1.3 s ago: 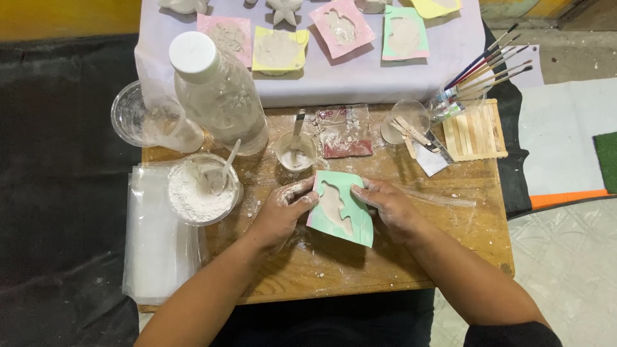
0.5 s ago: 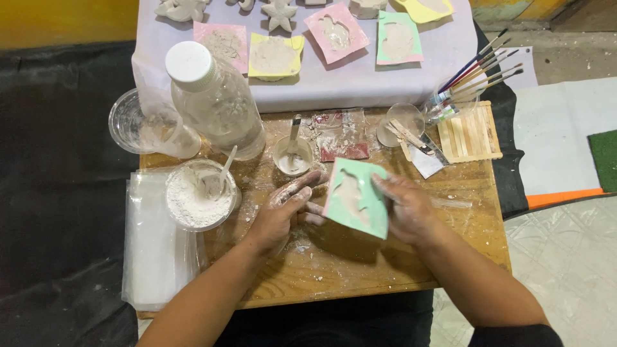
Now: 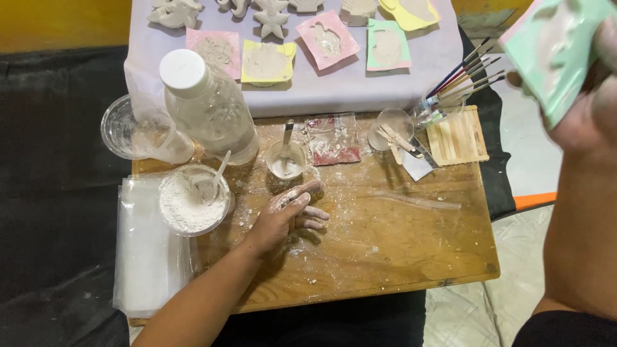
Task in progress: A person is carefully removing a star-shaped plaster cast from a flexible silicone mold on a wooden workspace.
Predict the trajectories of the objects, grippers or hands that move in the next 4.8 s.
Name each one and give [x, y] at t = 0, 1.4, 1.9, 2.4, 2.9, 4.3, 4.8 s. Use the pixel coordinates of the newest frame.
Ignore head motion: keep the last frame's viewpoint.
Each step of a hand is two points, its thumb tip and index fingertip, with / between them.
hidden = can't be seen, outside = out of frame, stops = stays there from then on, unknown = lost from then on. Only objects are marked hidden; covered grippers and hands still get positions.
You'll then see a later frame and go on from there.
green silicone mold with dolphin-shaped cast: [557, 50] [429, 47] stops
left hand: [306, 200]/[317, 183] [308, 206]/[323, 195] [307, 206]/[322, 195] [311, 207]/[326, 196] [312, 206]/[328, 197] [312, 208]/[323, 202] [306, 196]/[327, 198]
right hand: [607, 25]/[569, 5] [449, 30]/[447, 39] [440, 28]/[442, 37] [452, 41]/[457, 49] [444, 48]/[455, 43] [501, 14]/outside [393, 183]/[403, 202]

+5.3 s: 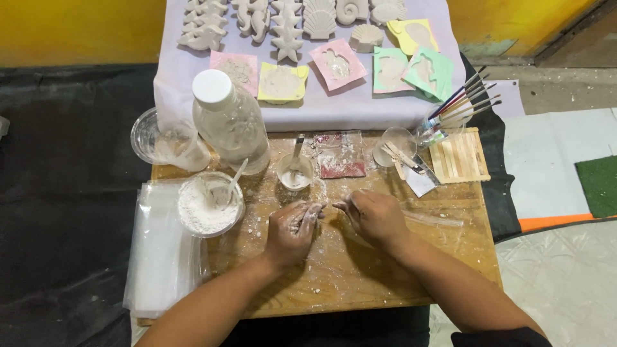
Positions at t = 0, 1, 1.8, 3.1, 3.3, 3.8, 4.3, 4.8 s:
pink silicone star mold: [234, 71] [234, 71] [234, 71] [310, 73] [346, 163] [333, 198] stops
left hand: [320, 210]/[325, 218] [341, 271]/[340, 209] [338, 271]/[344, 200] [338, 246]/[340, 203] [324, 222]/[333, 201] [313, 199]/[315, 211] [310, 199]/[310, 212] [311, 199]/[310, 212]
right hand: [345, 204]/[354, 212] [348, 174]/[362, 128] [272, 57]/[277, 55] [338, 57]/[353, 82] [371, 142]/[365, 155] [353, 184]/[348, 190] stops

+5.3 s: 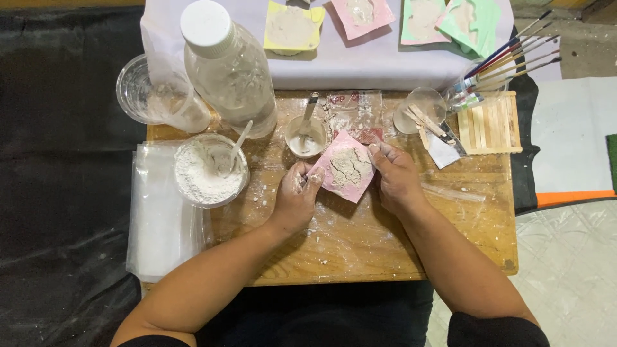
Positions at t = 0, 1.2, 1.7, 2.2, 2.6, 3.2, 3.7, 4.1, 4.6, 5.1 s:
pink silicone star mold: [344, 167] [350, 163] [341, 164] [349, 176] [354, 165] [351, 176] [350, 177] [348, 179] [352, 175] [339, 182]
left hand: [321, 168]/[318, 181] [325, 170]/[323, 182] [328, 175]/[324, 185] [324, 181]/[322, 187] [330, 193]/[323, 185] [327, 199]/[324, 194] [323, 198]/[322, 201] [325, 201]/[325, 200] [328, 202]/[331, 171] [311, 170]/[342, 170]
right hand: [374, 144]/[368, 154] [378, 144]/[372, 159] [367, 163]/[373, 145] [364, 199]/[354, 148] [361, 183]/[360, 147] [353, 188]/[360, 153] [358, 182]/[363, 155] [354, 186]/[361, 157] [356, 188]/[366, 154] [362, 204]/[358, 163]

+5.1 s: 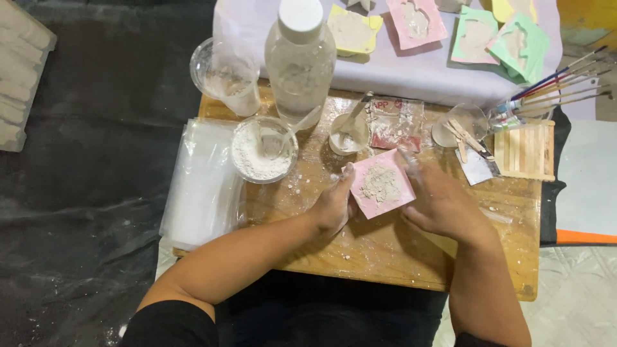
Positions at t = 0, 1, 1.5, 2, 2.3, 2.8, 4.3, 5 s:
pink silicone star mold: [381, 183] [372, 188] [367, 190] [358, 200] [365, 199] [410, 210] [422, 194] [412, 195]
large clear plastic cup: [225, 76] [209, 67] [419, 76] [467, 186] [467, 186] [467, 186] hidden hidden
left hand: [357, 167]/[382, 173] [337, 160]/[361, 169] [350, 167]/[368, 186] [341, 171]/[352, 170] [351, 167]/[367, 174] [384, 173]/[418, 196] [402, 199]/[397, 188] [389, 196]/[393, 191]
right hand: [399, 207]/[401, 168] [232, 102]/[229, 119] [468, 119]/[490, 108] [461, 200]/[446, 199] [444, 211]/[434, 200] [442, 222]/[435, 222] [429, 191]/[434, 170] [415, 190]/[428, 172]

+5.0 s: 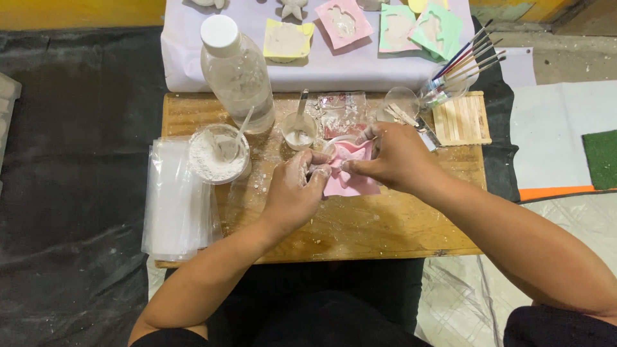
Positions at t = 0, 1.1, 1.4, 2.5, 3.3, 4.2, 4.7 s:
left hand: [328, 170]/[333, 166] [328, 172]/[336, 143] [327, 168]/[333, 135] [335, 168]/[342, 138] [334, 173]/[329, 158] [338, 173]/[323, 162] [339, 161]/[328, 139]
right hand: [354, 163]/[365, 146] [351, 161]/[359, 154] [354, 160]/[347, 148] [350, 157]/[359, 151] [364, 150]/[367, 149] [370, 150]/[374, 147] [366, 152]/[366, 149]

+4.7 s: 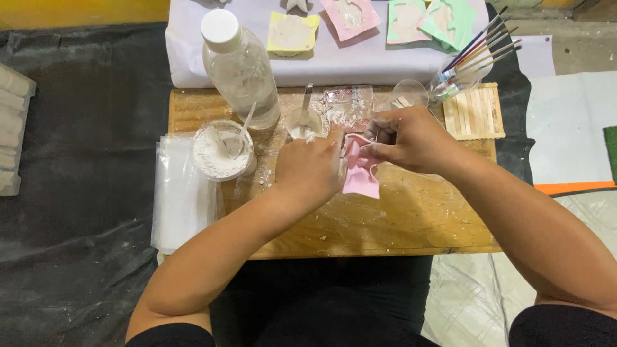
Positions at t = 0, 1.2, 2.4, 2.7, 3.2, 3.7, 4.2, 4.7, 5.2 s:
pink silicone star mold: [360, 166] [354, 163] [350, 160] [349, 153] [349, 152] stops
left hand: [345, 157]/[333, 135] [341, 153]/[337, 145] [337, 146]/[340, 152] [335, 146]/[336, 151] [339, 142]/[338, 142] [337, 148]/[335, 148] [343, 149]/[343, 150] [345, 149]/[341, 152] [345, 146]/[344, 156]
right hand: [373, 148]/[373, 144] [372, 163]/[374, 162] [364, 189]/[363, 178] [360, 182]/[362, 176] [354, 178]/[365, 177] [354, 170]/[359, 169] [356, 178]/[364, 175] [365, 172]/[370, 171] [360, 183]/[371, 170]

